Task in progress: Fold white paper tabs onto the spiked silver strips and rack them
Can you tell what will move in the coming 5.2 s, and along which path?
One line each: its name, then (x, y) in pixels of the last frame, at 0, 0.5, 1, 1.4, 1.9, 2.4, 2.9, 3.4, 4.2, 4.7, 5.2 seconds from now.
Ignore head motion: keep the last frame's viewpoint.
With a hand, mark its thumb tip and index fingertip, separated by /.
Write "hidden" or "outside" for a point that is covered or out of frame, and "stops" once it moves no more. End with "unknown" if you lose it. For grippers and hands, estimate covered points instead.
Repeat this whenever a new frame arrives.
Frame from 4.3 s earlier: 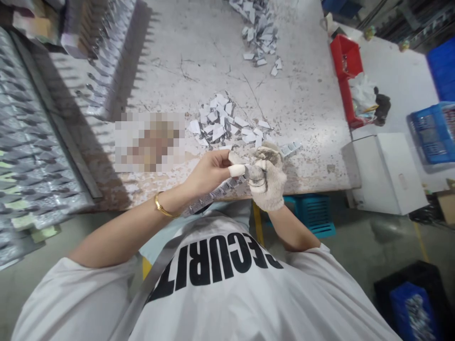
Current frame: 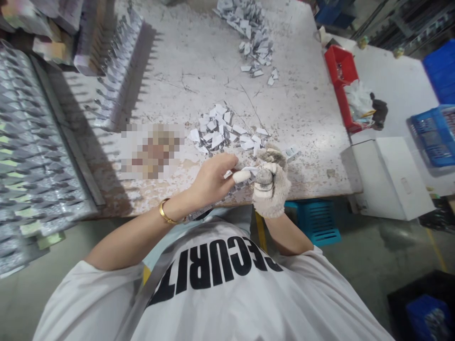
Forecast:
spiked silver strip: (237, 187) (240, 182) (239, 182) (238, 181) (237, 184) (237, 185) (237, 185) (237, 185) (228, 193) stops
white paper tab: hidden hidden hidden hidden hidden (264, 164) (265, 166) (262, 169) (250, 177) stops
left hand: (252, 175)/(231, 179) (246, 191)/(238, 174) (235, 199)/(229, 192) (236, 190)/(227, 184) (253, 147)/(260, 150) (262, 162)/(247, 163) (266, 174)/(243, 180) (248, 174)/(240, 180) (228, 181)/(231, 182) stops
right hand: (250, 176)/(247, 170) (261, 172)/(259, 171) (252, 175)/(252, 178) (247, 177)/(248, 180) (268, 178)/(266, 178) (264, 164)/(264, 160) unknown

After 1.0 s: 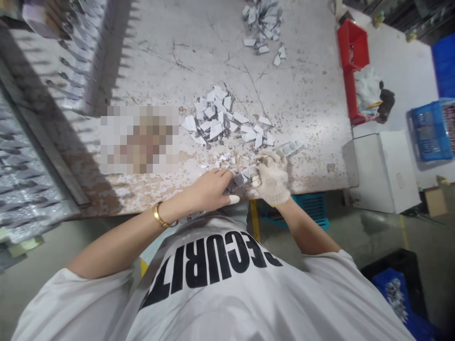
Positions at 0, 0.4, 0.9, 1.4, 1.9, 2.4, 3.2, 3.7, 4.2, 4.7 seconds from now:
spiked silver strip: (240, 179) (239, 178) (238, 181) (239, 183) (239, 183) (239, 183) (227, 190) (225, 190) (227, 189) (230, 186)
white paper tab: hidden hidden hidden (268, 160) (273, 165) (267, 166) (250, 172) (248, 174) (250, 173) (247, 171)
left hand: (235, 196)/(228, 188) (237, 186)/(226, 180) (255, 139)/(262, 143) (267, 159)/(250, 159) (274, 174)/(247, 180) (252, 172)/(243, 179) (228, 177)/(230, 178) (230, 178)/(233, 178) (227, 178)/(232, 177) (225, 174)/(226, 177)
right hand: (252, 170)/(252, 172) (247, 172)/(248, 175) (270, 174)/(267, 174) (268, 160)/(267, 154) unknown

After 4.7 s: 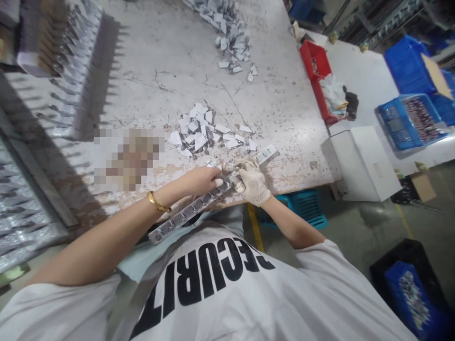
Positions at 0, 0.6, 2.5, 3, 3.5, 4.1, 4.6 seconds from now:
spiked silver strip: (217, 192) (235, 181) (223, 194) stops
left hand: (213, 182)/(214, 184) (235, 139)/(238, 135) (226, 152)/(224, 154) (252, 165)/(233, 169) (260, 166)/(237, 171) (253, 158)/(241, 157) (253, 169)/(240, 169)
right hand: (232, 177)/(234, 178) (258, 170)/(256, 169) unknown

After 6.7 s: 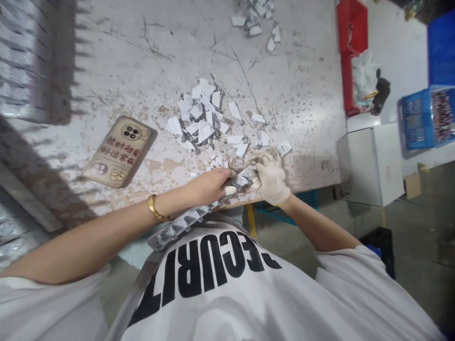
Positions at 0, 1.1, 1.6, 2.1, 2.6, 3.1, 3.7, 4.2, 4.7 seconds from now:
spiked silver strip: (220, 197) (229, 190) (235, 199) (235, 199) (228, 197) (222, 197) (219, 198) stops
white paper tab: hidden hidden (278, 162) (275, 163) (258, 166) (256, 167) hidden hidden hidden
left hand: (228, 187)/(231, 182) (245, 156)/(243, 156) (270, 168)/(255, 176) (265, 168)/(253, 176) (244, 180)/(234, 179) (237, 181)/(235, 178) (226, 176)/(225, 176) (226, 146)/(226, 138) (225, 149)/(226, 144)
right hand: (250, 168)/(249, 170) (274, 165)/(273, 158) unknown

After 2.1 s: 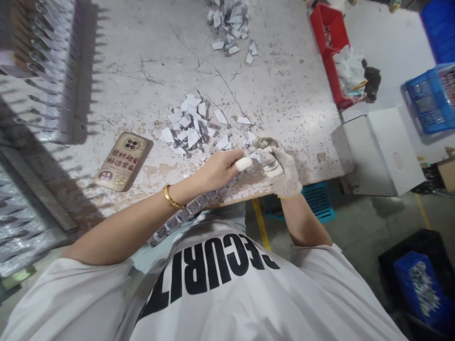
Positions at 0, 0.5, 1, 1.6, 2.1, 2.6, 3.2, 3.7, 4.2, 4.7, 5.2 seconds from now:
spiked silver strip: (213, 194) (213, 193) (211, 195) (209, 196) (210, 194) (210, 194) (210, 194) (210, 194) (210, 194) (210, 194) (206, 202)
white paper tab: (255, 158) (246, 165) (246, 167) hidden hidden hidden hidden hidden hidden hidden hidden
white paper tab: hidden hidden hidden hidden hidden hidden (249, 149) (249, 148) (264, 162) (253, 163) (251, 164)
left hand: (244, 163)/(234, 171) (231, 178)/(224, 178) (225, 180)/(225, 178) (214, 176)/(215, 177) (215, 150)/(215, 143) (213, 152)/(215, 148) (236, 148)/(227, 151) (249, 159)/(235, 167) (267, 174)/(247, 187) (248, 171)/(234, 180) (229, 192)/(228, 180)
right hand: (269, 146)/(257, 153) (250, 164)/(251, 164) (249, 165)/(246, 160) (244, 168)/(247, 171) (254, 126)/(255, 122) (249, 126)/(247, 124) (243, 149)/(249, 145) (261, 131)/(255, 148) unknown

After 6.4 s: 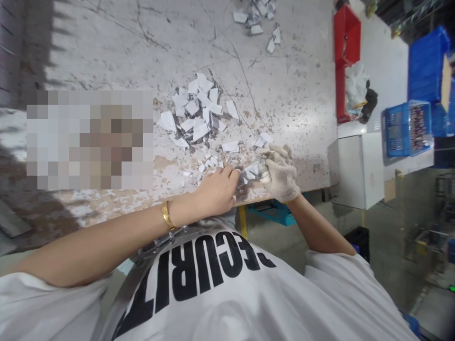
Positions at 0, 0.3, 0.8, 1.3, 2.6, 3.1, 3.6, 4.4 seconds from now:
spiked silver strip: (203, 208) (204, 206) (204, 205) (200, 208) (218, 223) (218, 223) (218, 223) (200, 214)
white paper tab: hidden hidden hidden hidden (255, 155) (277, 170) (272, 169) (257, 168)
left hand: (227, 196)/(235, 181) (227, 195)/(235, 182) (228, 194)/(234, 181) (230, 197)/(234, 182) (259, 161)/(245, 170) (274, 182)/(249, 191) (271, 181)/(250, 190) (246, 198)/(231, 188)
right hand: (261, 168)/(258, 168) (259, 169)/(256, 166) (259, 167)/(256, 168) (258, 168)/(257, 162) (268, 139)/(266, 148) unknown

